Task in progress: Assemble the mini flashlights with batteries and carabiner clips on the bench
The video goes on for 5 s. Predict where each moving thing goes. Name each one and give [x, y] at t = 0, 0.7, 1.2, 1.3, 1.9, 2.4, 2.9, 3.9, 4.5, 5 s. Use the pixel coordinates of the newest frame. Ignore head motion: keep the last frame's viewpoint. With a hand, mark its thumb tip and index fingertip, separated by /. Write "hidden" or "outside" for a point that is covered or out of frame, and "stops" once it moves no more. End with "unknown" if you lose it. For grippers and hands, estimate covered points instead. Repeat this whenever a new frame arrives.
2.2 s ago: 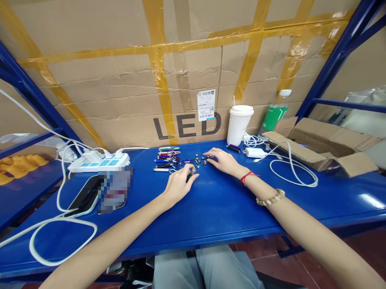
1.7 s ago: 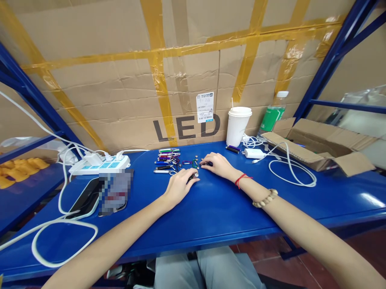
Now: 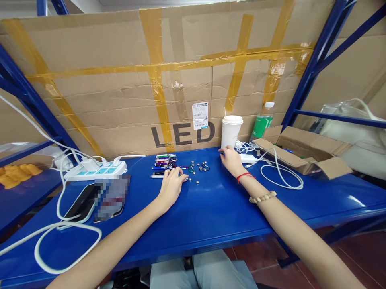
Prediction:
silver button battery: [197, 182] [197, 182] [197, 182] [197, 182] [197, 182] [197, 182] [197, 182] [196, 181] [190, 178] [190, 178]
right hand: [222, 154]/[219, 151] [190, 168]/[192, 165] [187, 177]/[182, 171] [189, 174]/[184, 168] [195, 174]/[194, 174] [196, 175]/[194, 171] [189, 169]/[187, 169] [197, 183]/[195, 181] [190, 184]/[190, 181] [192, 181]/[191, 180]

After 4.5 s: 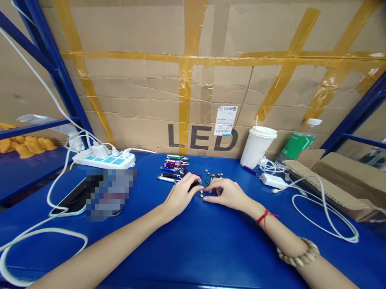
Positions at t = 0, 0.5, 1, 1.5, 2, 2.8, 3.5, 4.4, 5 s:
black mini flashlight with green carabiner: [195, 183] [197, 185] [197, 186] [189, 178] [193, 182] [196, 183] [203, 196] [207, 204] [207, 203]
silver button battery: [203, 190] [203, 190] [202, 183] hidden hidden hidden hidden hidden hidden
silver button battery: [201, 195] [201, 195] [201, 195] [201, 195] [198, 192] [199, 179] hidden hidden hidden
left hand: [201, 185]/[201, 185] [203, 187]/[203, 187] [204, 187]/[206, 186] [195, 176]/[197, 178] [198, 181]/[200, 184] [199, 185]/[204, 185] [210, 197]/[209, 197] [213, 209]/[212, 207] [213, 209]/[211, 204]
right hand: [203, 198]/[203, 194] [205, 194]/[204, 192] [206, 184]/[202, 183] [205, 186]/[200, 180] [201, 193]/[198, 193] [203, 185]/[199, 188] [217, 180]/[213, 180] [209, 188]/[210, 187] [207, 191]/[204, 190]

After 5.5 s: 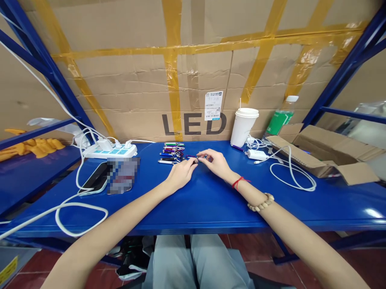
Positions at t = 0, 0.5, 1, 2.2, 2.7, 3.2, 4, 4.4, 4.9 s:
right hand: [199, 159]/[197, 156] [195, 160]/[194, 158] [196, 166]/[197, 167] [195, 164]/[204, 167] [198, 163]/[196, 161] [197, 168]/[204, 171] [196, 163]/[200, 166] [196, 163]/[197, 160] [197, 164]/[198, 165]

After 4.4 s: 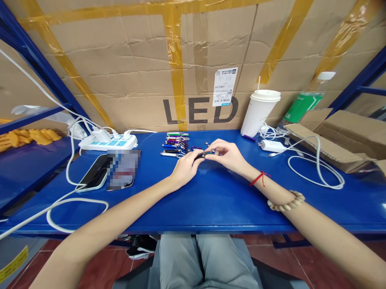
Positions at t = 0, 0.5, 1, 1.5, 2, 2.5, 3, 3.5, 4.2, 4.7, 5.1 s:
black mini flashlight with green carabiner: [200, 156] [201, 157] [202, 160] [202, 162] [201, 159] [203, 160] [201, 158] [200, 164] [197, 158] stops
left hand: [202, 158]/[206, 155] [202, 159]/[207, 155] [203, 163]/[209, 163] [203, 164]/[208, 163] [202, 160]/[206, 157] [204, 161]/[210, 158] [201, 159]/[208, 158] [201, 165]/[201, 168] [201, 159]/[200, 161] [201, 157]/[201, 155] [202, 158]/[202, 156]
right hand: [205, 157]/[206, 153] [205, 159]/[207, 159] [207, 161]/[209, 163] [204, 163]/[213, 165] [203, 159]/[210, 161] [205, 162]/[212, 159] [206, 159]/[205, 160] [206, 164]/[207, 168] [202, 157]/[207, 161] [217, 144]/[219, 146] [221, 152]/[220, 150]

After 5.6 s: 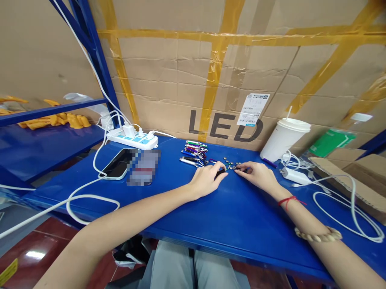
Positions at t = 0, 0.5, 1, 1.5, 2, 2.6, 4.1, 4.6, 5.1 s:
small flashlight cap: [235, 169] [235, 170] [234, 174] [231, 172] [229, 172] [227, 171] hidden hidden [227, 170]
right hand: [237, 170]/[237, 170] [237, 172]/[236, 173] [235, 175]/[236, 174] [232, 174]/[232, 171] [227, 175]/[232, 175] [228, 176]/[225, 173] [227, 179]/[225, 178] [228, 180]/[226, 179] [229, 172]/[227, 169]

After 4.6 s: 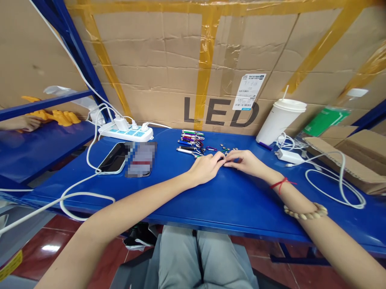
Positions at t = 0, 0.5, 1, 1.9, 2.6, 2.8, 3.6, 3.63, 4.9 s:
small flashlight cap: hidden [223, 156] [224, 154] [226, 154] [225, 161] [226, 164] [226, 164] [226, 163] [225, 160]
right hand: [225, 165]/[222, 165] [226, 157]/[223, 155] [226, 156]/[222, 151] [227, 157]/[225, 153] [227, 163]/[227, 165] [227, 165]/[228, 169] [227, 166]/[234, 168] [227, 166]/[234, 168] [225, 162]/[229, 164]

